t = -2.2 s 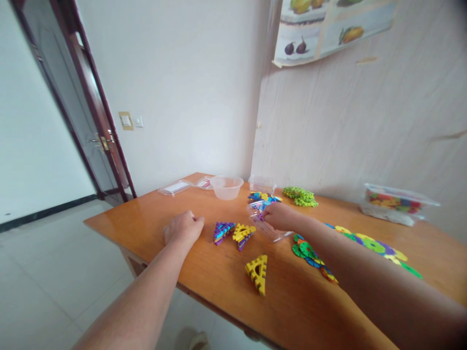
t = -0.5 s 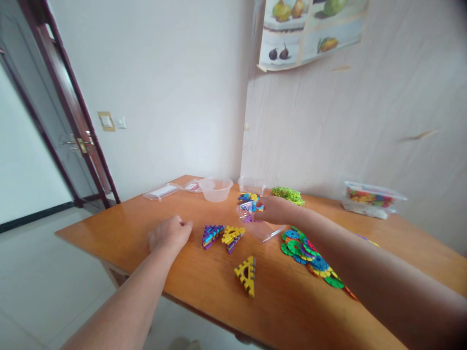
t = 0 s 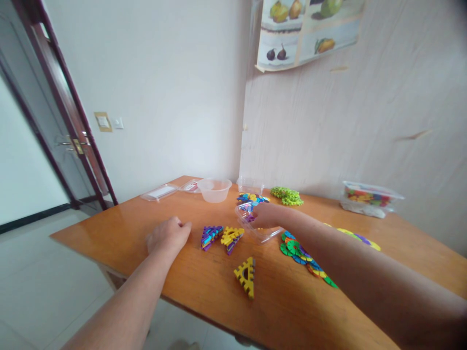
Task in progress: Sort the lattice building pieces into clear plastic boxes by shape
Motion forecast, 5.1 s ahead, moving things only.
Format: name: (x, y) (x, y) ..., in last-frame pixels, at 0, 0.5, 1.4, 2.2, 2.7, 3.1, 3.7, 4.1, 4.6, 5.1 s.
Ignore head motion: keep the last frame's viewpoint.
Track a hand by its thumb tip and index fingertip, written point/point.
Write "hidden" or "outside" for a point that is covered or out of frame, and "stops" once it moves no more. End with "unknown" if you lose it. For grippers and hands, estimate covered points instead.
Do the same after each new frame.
yellow triangle lattice piece: (246, 274) (246, 274) (258, 230) (259, 228) (259, 228) (259, 228) (259, 228) (259, 228) hidden hidden
yellow triangle lattice piece: (231, 234) (231, 234) (231, 234) (231, 234) (231, 234) (231, 234) (229, 233) (239, 211) (256, 222) (254, 223)
right hand: (251, 226)/(256, 226) (251, 226)/(250, 230) (251, 221)/(249, 208) (249, 225)/(256, 224) (261, 225)/(258, 228) (253, 218)/(250, 218) (235, 238)/(224, 233) (245, 217)/(236, 209) (260, 226)/(250, 221) (260, 228)/(248, 226)

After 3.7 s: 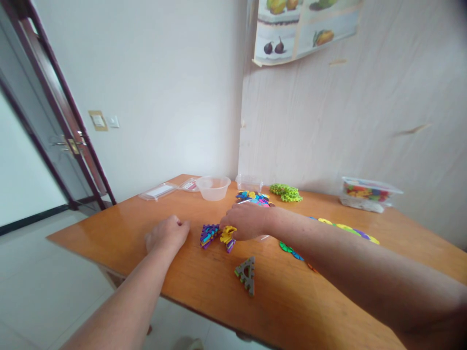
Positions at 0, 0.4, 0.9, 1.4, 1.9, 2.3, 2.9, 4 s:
yellow triangle lattice piece: (228, 231) (238, 209) (255, 219) (254, 221) (254, 221) hidden hidden hidden
yellow triangle lattice piece: hidden (231, 233) (231, 233) (231, 233) (231, 233) (231, 233) (231, 231) (260, 226)
right hand: (234, 236)/(223, 231) (244, 214)/(235, 207) (259, 224)/(249, 218) (259, 226)/(247, 223) (259, 226)/(248, 222) (241, 227)/(230, 221) (235, 239)/(226, 229) (255, 218)/(247, 211)

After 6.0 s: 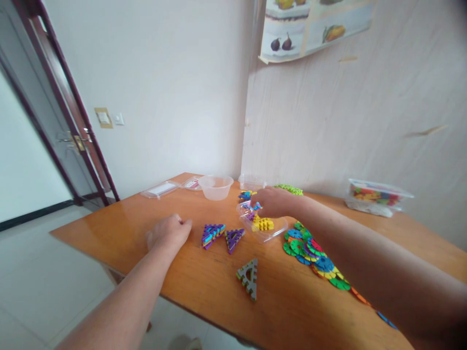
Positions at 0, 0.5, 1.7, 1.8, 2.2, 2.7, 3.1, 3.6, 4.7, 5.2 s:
purple triangle lattice piece: (212, 231) (212, 231) (212, 231) (212, 231) (210, 231) (210, 230) (210, 232) (242, 200) hidden hidden
right hand: (260, 215)/(254, 209) (266, 229)/(257, 217) (233, 223)/(224, 215) (226, 229)/(215, 219) (215, 235)/(203, 225) (216, 237)/(204, 224) (216, 237)/(207, 227) (246, 207)/(240, 199) (243, 229)/(235, 223) (243, 236)/(242, 233)

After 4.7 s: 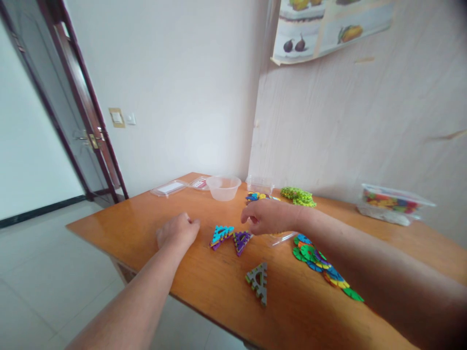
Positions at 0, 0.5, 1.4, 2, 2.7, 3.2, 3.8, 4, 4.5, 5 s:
purple triangle lattice piece: (241, 239) (241, 238) (261, 217) stops
light blue triangle lattice piece: (221, 233) (221, 233) (221, 233) (221, 233) (221, 234) (223, 231) (270, 223) (270, 226) (275, 230) (283, 235)
right hand: (252, 231)/(244, 224) (252, 237)/(251, 234) (270, 214)/(272, 212) (262, 237)/(254, 238) (226, 236)/(216, 230) (229, 237)/(222, 226) (281, 231)/(273, 222) (282, 233)/(276, 225) (285, 236)/(279, 230) (285, 225)/(282, 229)

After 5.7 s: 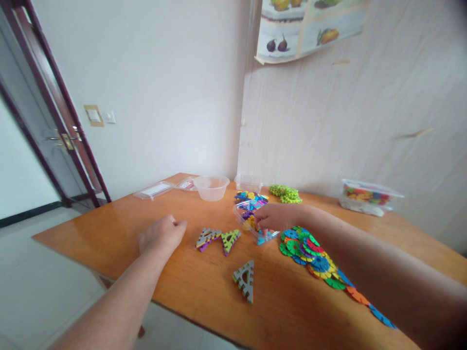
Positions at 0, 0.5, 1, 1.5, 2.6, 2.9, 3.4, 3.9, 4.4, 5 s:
gray triangle lattice piece: (245, 278) (245, 278) (245, 278) (245, 278) (245, 278) (245, 278) (243, 281) (250, 232) (263, 206) (264, 224)
right hand: (263, 228)/(262, 234) (263, 204)/(259, 206) (268, 198)/(260, 198) (261, 219)/(257, 220) (261, 210)/(258, 211) (258, 260)/(241, 254) (254, 280)/(245, 276) (261, 238)/(252, 235) (263, 216)/(258, 209) (269, 229)/(262, 224)

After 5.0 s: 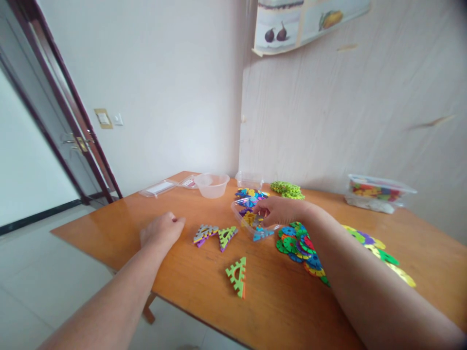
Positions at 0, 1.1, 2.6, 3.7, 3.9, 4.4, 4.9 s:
gray triangle lattice piece: (260, 221) (265, 234) hidden hidden hidden hidden hidden
gray triangle lattice piece: (204, 231) (204, 231) (203, 231) (264, 231) (264, 235) stops
right hand: (265, 227)/(259, 221) (271, 229)/(264, 226) (209, 237)/(204, 229) (273, 226)/(263, 228) (272, 221)/(261, 224) (269, 226)/(262, 233) (246, 223)/(242, 227)

